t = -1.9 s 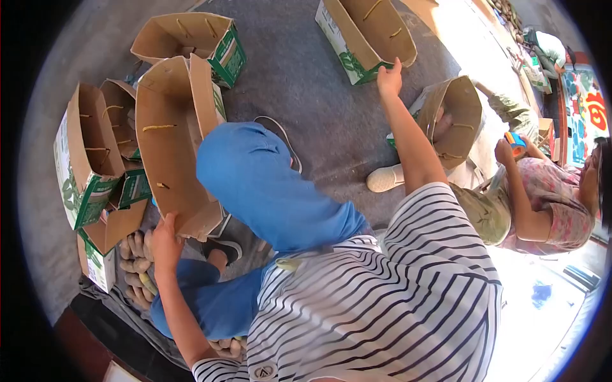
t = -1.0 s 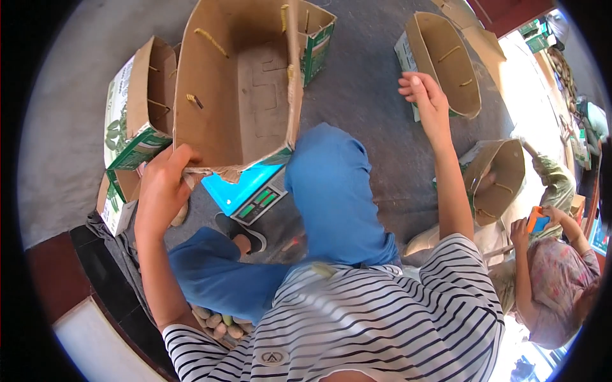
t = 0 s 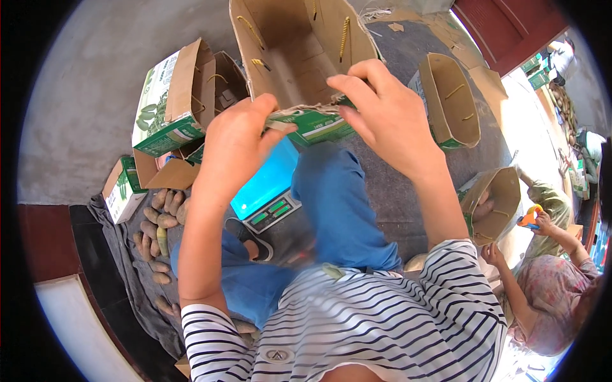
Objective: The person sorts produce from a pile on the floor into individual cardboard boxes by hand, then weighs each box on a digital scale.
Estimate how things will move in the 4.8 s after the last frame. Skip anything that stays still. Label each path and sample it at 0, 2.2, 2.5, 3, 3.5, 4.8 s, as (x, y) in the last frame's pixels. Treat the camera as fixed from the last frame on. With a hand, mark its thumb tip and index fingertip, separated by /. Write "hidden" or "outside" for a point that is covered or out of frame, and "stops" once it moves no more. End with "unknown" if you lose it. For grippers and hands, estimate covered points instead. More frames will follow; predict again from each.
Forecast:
green cardboard box with torn rim: (304, 67) (420, 132) stops
green cardboard box with yellow handles: (447, 100) (450, 105) (457, 108) (470, 117) (465, 113) (465, 113)
green cardboard box with yellow handles: (316, 67) (316, 67) (316, 67) (316, 67) (316, 67) (301, 68)
left hand: (288, 129)/(269, 115) (373, 191)/(379, 169) (374, 192)/(381, 172) (380, 191)/(385, 175) (384, 192)/(389, 174) (255, 196)/(254, 179)
right hand: (349, 110)/(335, 80) (444, 127)/(450, 125) (465, 140)/(470, 136) (491, 152)/(494, 151) (442, 153)/(445, 149) (321, 91)/(323, 82)

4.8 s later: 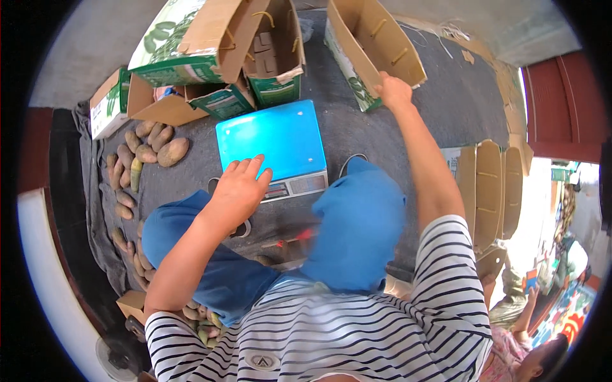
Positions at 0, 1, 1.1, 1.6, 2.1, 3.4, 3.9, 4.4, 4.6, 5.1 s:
green cardboard box with yellow handles: (371, 53) (403, 117) (382, 113) (236, 136) (230, 149) (235, 127) (241, 140) (242, 137) (238, 141) (245, 130)
long green radish: hidden hidden hidden hidden hidden hidden (150, 231) (243, 152) (230, 158) (230, 158)
left hand: (263, 187)/(270, 169) (266, 209)/(265, 197) (272, 213)/(274, 199) (261, 203)/(264, 188) (154, 251)/(139, 244) (239, 313)/(233, 308) (138, 276)/(120, 268) (180, 174)/(172, 161) (186, 251)/(180, 244) (241, 317)/(226, 321)
right hand: (378, 88)/(384, 79) (434, 159)/(432, 145) (420, 158)/(418, 144) (292, 167)/(285, 155) (279, 175)/(275, 162) (299, 159)/(287, 150) (279, 175)/(278, 163) (274, 177)/(275, 167) (273, 177)/(272, 166) (317, 84)/(335, 80)

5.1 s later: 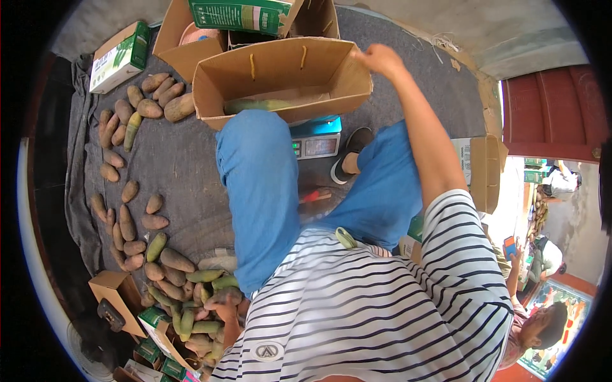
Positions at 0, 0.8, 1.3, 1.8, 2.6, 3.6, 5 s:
green cardboard box with yellow handles: (282, 81) (279, 82) (258, 73) (271, 74) (270, 79) (277, 72) (286, 63)
brown sweet potato: (226, 297) (203, 266) (286, 33) hidden hidden hidden hidden
left hand: (231, 297)/(213, 302) (202, 262)/(195, 264) (289, 71)/(270, 37) (212, 191)/(200, 179) (214, 290)/(226, 294) (242, 296)/(233, 291) (201, 136)/(183, 122)
right hand: (357, 53)/(367, 54) (324, 104)/(322, 87) (335, 104)/(326, 101) (340, 96)/(338, 93) (334, 107)/(319, 103) (341, 95)/(334, 86) (341, 106)/(329, 99)

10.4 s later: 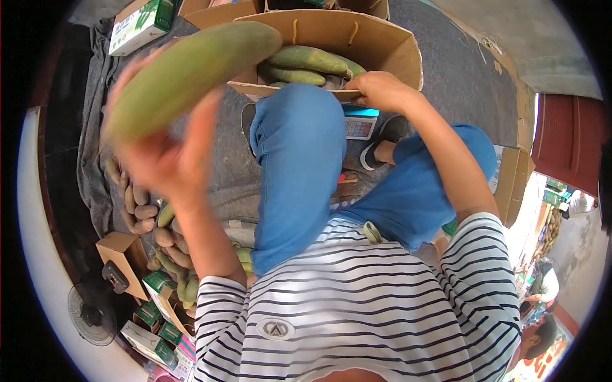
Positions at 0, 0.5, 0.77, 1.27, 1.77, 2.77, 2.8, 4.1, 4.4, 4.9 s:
green cardboard box with yellow handles: (330, 55) (326, 64) stops
thick green radish: (191, 76) (324, 64) (324, 64) (324, 64) (324, 64) (326, 66) (326, 66) (313, 62) (317, 59) (319, 61)
left hand: (208, 91)/(149, 68) (319, 80)/(311, 44) (289, 90)/(280, 64) (268, 96)/(261, 72) (315, 62)/(315, 38) (316, 75)/(310, 54) (316, 76)/(309, 55) (299, 77)/(289, 57) (304, 76)/(294, 58) (312, 83)/(303, 66)
right hand: (362, 103)/(352, 93) (361, 60)/(365, 60) (370, 78)/(388, 81) (368, 77)/(384, 78) (366, 78)/(379, 73) (362, 77)/(370, 66) (361, 79)/(368, 66) (348, 88)/(360, 79) (342, 96)/(357, 84) (345, 98)/(359, 92)

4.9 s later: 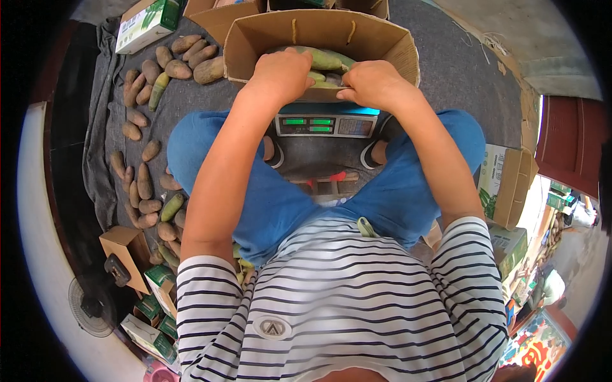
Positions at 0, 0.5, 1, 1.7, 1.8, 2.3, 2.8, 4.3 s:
thick green radish: (318, 58) (276, 59) stops
left hand: (310, 80)/(301, 64) (314, 100)/(310, 71) (313, 92)/(310, 72) (328, 85)/(326, 69) (327, 85)/(326, 67) (326, 78)/(323, 67) (331, 76)/(336, 64) (322, 91)/(321, 71)
right hand: (342, 95)/(357, 89) (336, 93)/(344, 83) (330, 94)/(338, 81) (336, 87)/(342, 83) (342, 86)/(344, 84) (340, 88)/(346, 80) (336, 90)/(346, 84) (329, 97)/(334, 95)

